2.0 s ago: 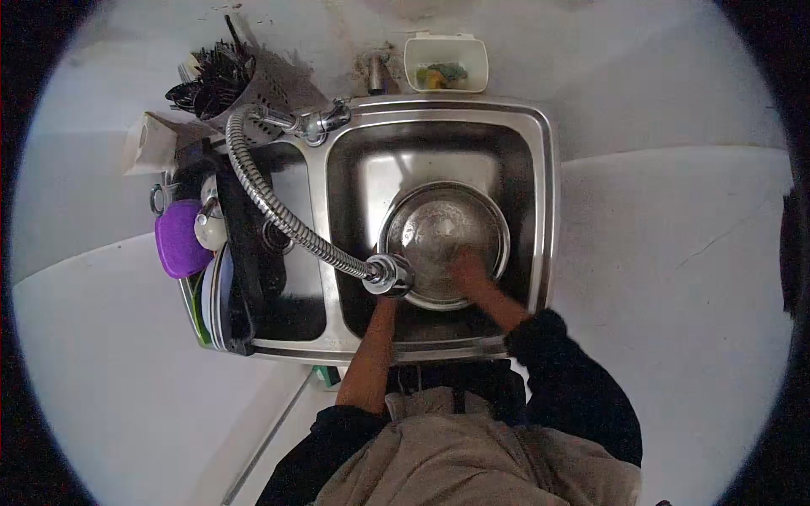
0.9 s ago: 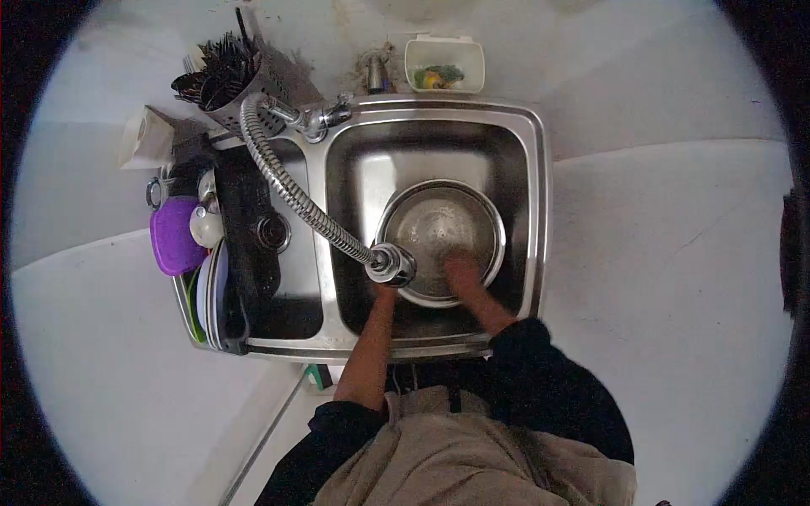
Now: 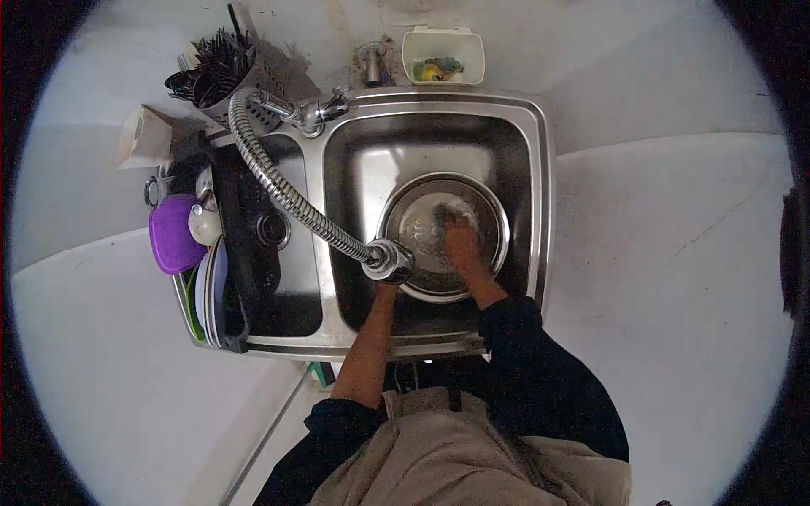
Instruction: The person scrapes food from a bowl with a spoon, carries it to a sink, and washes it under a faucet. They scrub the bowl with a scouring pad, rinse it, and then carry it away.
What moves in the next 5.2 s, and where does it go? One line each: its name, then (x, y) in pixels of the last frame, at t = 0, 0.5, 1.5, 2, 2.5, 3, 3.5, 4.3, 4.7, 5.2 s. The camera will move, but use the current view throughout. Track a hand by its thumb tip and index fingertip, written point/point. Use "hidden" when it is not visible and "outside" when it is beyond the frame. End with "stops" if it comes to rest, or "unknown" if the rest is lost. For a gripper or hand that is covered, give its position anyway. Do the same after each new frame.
stainless steel bowl: (444, 237) (445, 237) (443, 237) (442, 233) (446, 234) (443, 243) (436, 242) (417, 251) (423, 251) (431, 253)
steel wool scouring pad: (448, 218) (466, 205) (420, 263) (406, 234) (415, 266) (427, 274) (445, 58) (449, 66) stops
left hand: (373, 252)/(380, 251) (379, 258)/(389, 256) (370, 254)/(378, 251) (369, 262)/(375, 246) (399, 254)/(379, 237) (391, 251)/(384, 245) (385, 254)/(379, 247) (380, 280)/(376, 269) (394, 290)/(384, 278) (391, 287)/(388, 275)
right hand: (450, 235)/(452, 222) (454, 229)/(456, 215) (424, 265)/(422, 247) (420, 252)/(413, 235) (414, 278)/(416, 259) (431, 284)/(424, 263) (433, 88)/(430, 59) (394, 213)/(390, 184) (428, 252)/(415, 255) (445, 311)/(446, 301)

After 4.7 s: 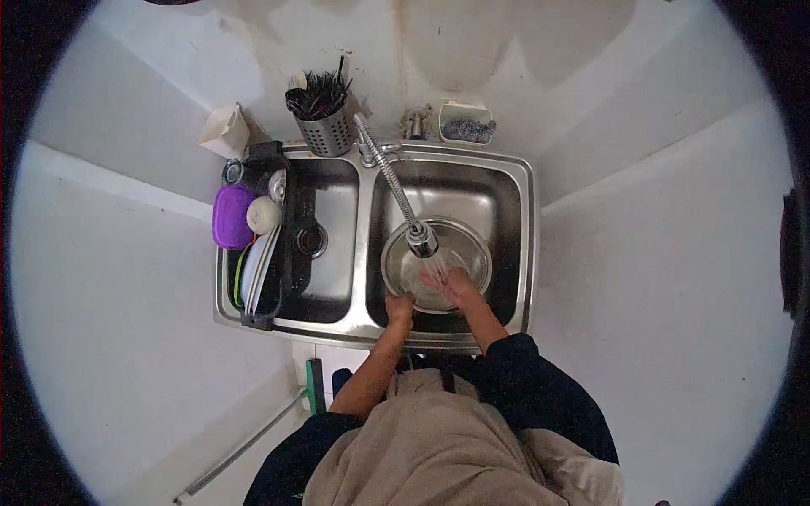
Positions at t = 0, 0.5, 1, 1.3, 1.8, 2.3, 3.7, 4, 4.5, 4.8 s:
stainless steel bowl: (437, 264) (444, 259) (455, 263) (463, 265) (459, 252) (438, 254) (433, 255) (426, 267) (463, 273) (475, 262)
left hand: (411, 292)/(403, 284) (411, 283)/(408, 276) (454, 257)/(442, 238) (434, 239)/(433, 232) (433, 266)/(428, 254) (407, 273)/(401, 267) (403, 297)/(389, 271) (398, 304)/(389, 285) (421, 310)/(427, 311) (442, 301)/(442, 296)
right hand: (441, 262)/(431, 266) (451, 304)/(452, 296) (469, 273)/(470, 284) (489, 277)/(485, 292) (471, 249)/(471, 251) (419, 298)/(418, 284) (474, 284)/(481, 278) (476, 288)/(483, 284) (495, 288)/(511, 285) (495, 309)/(511, 309)

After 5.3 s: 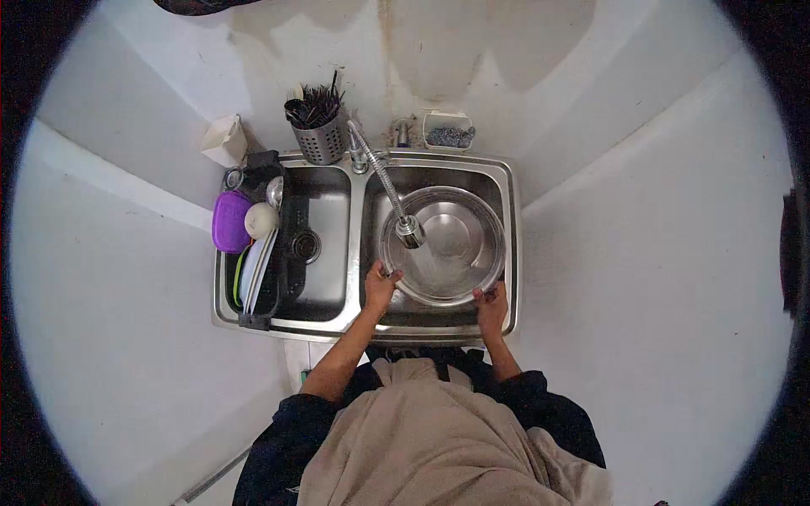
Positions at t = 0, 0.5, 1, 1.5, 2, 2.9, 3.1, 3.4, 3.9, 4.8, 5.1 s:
stainless steel bowl: (443, 245) (431, 264) (454, 279) (470, 251) (442, 238) (457, 260) (468, 251) (471, 255) (447, 265) (447, 257) (455, 264)
left hand: (400, 274)/(393, 268) (394, 288)/(387, 279) (405, 312)/(407, 313) (433, 281)/(430, 278) (398, 263)/(385, 265) (426, 322)/(427, 313) (445, 327)/(444, 315) (441, 305)/(446, 304) (419, 304)/(420, 300) (416, 259)/(411, 248) (406, 256)/(413, 252)
right hand: (475, 289)/(486, 292) (477, 287)/(486, 288) (490, 287)/(506, 291) (492, 298)/(504, 303) (472, 279)/(480, 286) (456, 272)/(470, 268) (445, 267)/(458, 262) (480, 260)/(490, 262) (495, 278)/(501, 276) (473, 260)/(475, 269) (497, 266)/(484, 266)

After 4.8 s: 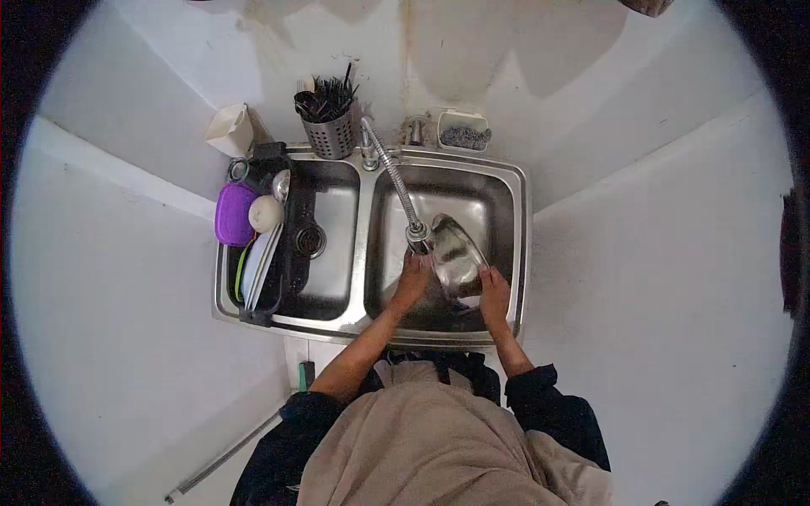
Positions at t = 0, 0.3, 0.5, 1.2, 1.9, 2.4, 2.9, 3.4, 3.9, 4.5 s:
stainless steel bowl: (456, 262) (463, 269) (465, 265) (445, 267) (443, 264) (418, 245) (431, 253) (437, 264) (440, 264) (448, 265)
left hand: (423, 262)/(418, 249) (414, 258)/(420, 254) (415, 265)/(421, 266) (397, 270)/(402, 273) (421, 258)/(413, 260) (395, 249)/(393, 266) (386, 254)/(396, 269) (382, 264)/(395, 269) (385, 269)/(400, 269) (387, 278)/(402, 276)
right hand: (483, 268)/(484, 277) (506, 275)/(493, 274) (503, 271)/(492, 268) (453, 296)/(454, 290) (452, 213)/(449, 214) (408, 126)/(397, 150) (463, 228)/(462, 226) (449, 274)/(462, 250) (447, 276)/(456, 250) (503, 278)/(485, 275)

